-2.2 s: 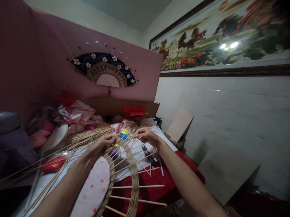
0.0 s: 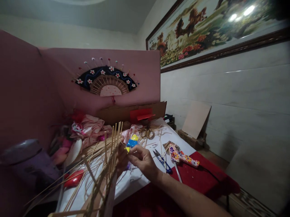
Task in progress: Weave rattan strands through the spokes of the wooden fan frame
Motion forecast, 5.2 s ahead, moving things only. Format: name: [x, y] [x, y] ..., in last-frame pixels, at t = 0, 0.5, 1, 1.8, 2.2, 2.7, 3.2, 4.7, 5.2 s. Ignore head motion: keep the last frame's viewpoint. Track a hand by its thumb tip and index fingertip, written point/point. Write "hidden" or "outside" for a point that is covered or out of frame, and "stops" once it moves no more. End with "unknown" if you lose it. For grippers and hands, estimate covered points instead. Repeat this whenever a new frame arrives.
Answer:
wooden fan frame with pink dotted center: hidden [105, 178] [131, 191] [135, 191] [134, 191] [133, 189] [131, 187] [130, 190] [131, 192]
thin rattan strand: [127, 155] [133, 137] [132, 129] [133, 130] [138, 133] [146, 133] [142, 142] hidden [137, 151]
right hand: [128, 157]/[131, 157] [136, 135]/[138, 138] [133, 125]/[136, 125] [133, 127]/[134, 129] [141, 130]/[143, 131] [152, 126]/[152, 128] [145, 135]/[139, 146] unknown

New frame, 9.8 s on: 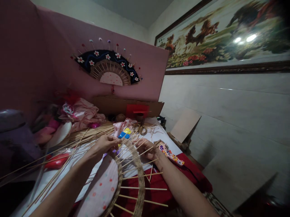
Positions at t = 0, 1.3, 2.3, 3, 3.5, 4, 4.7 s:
thin rattan strand: [129, 141] [130, 141] [130, 140] [131, 141] [132, 141] [133, 141] [140, 137]
left hand: [123, 139]/[118, 147] [122, 138]/[119, 145] [124, 138]/[123, 136] [124, 145]/[127, 141] [126, 148]/[130, 144] [124, 148]/[126, 145] [121, 147]/[123, 143]

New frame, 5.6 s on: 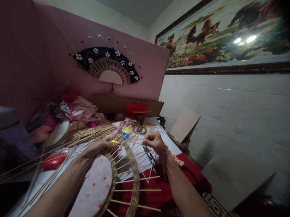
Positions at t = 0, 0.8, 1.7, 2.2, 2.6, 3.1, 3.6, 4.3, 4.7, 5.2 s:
thin rattan strand: [138, 143] [134, 156] [143, 143] [143, 138] [137, 151] [138, 144] [142, 129] [140, 127] [138, 126] [137, 123]
left hand: [120, 147]/[122, 140] [117, 147]/[121, 144] [115, 149]/[123, 142] [115, 149]/[124, 142] [114, 147]/[121, 139] [114, 147]/[122, 140] [117, 149]/[124, 142] [119, 151]/[126, 134] [120, 151]/[127, 132] [119, 150]/[126, 131]
right hand: [141, 142]/[144, 144] [135, 157]/[137, 159] [149, 134]/[148, 143] [151, 130]/[149, 137] [139, 151]/[142, 153] [144, 146]/[144, 145] [149, 129]/[149, 130] [145, 124]/[146, 125] [145, 122]/[145, 123] [143, 118]/[143, 120]

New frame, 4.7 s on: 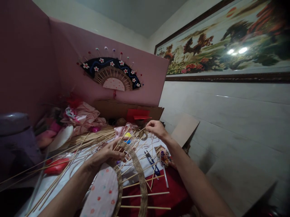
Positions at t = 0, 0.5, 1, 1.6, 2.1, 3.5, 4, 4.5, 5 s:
thin rattan strand: [141, 131] [140, 128] [140, 152] [142, 144] [141, 142] [138, 140] [139, 143] stops
left hand: [125, 156]/[130, 138] [124, 155]/[129, 136] [125, 155]/[130, 139] [123, 153]/[128, 137] [123, 153]/[128, 137] [122, 153]/[124, 137] [123, 154]/[127, 136] stops
right hand: [148, 128]/[147, 129] [146, 124]/[146, 126] [147, 153]/[144, 154] [149, 144]/[147, 145] [149, 143]/[146, 144] [141, 139]/[141, 139] [144, 144]/[143, 144] stops

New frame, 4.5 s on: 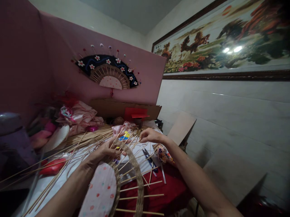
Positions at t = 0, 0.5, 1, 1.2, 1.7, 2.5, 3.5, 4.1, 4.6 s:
thin rattan strand: [136, 142] [135, 141] [135, 155] [136, 154] [137, 152] [139, 150] [142, 154] [144, 162] [149, 159]
left hand: [121, 154]/[125, 133] [122, 153]/[125, 134] [123, 153]/[127, 144] [123, 153]/[127, 149] [122, 149]/[121, 137] [123, 150]/[125, 143] [120, 154]/[129, 141] [113, 163]/[127, 143] [122, 159]/[133, 145]
right hand: [141, 142]/[139, 142] [140, 141]/[141, 142] [144, 155]/[137, 158] [145, 154]/[139, 156] [145, 153]/[140, 154] [147, 151]/[143, 153] [153, 154]/[148, 155] [158, 164]/[151, 164] [162, 160]/[155, 160]

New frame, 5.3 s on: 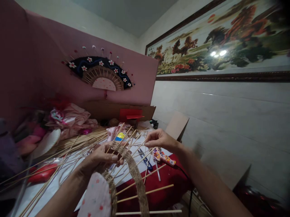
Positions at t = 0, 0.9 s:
thin rattan strand: [140, 145] [135, 164]
left hand: [117, 158]/[127, 146] [119, 158]/[126, 154]
right hand: [146, 145]/[146, 145] [141, 169]/[137, 165]

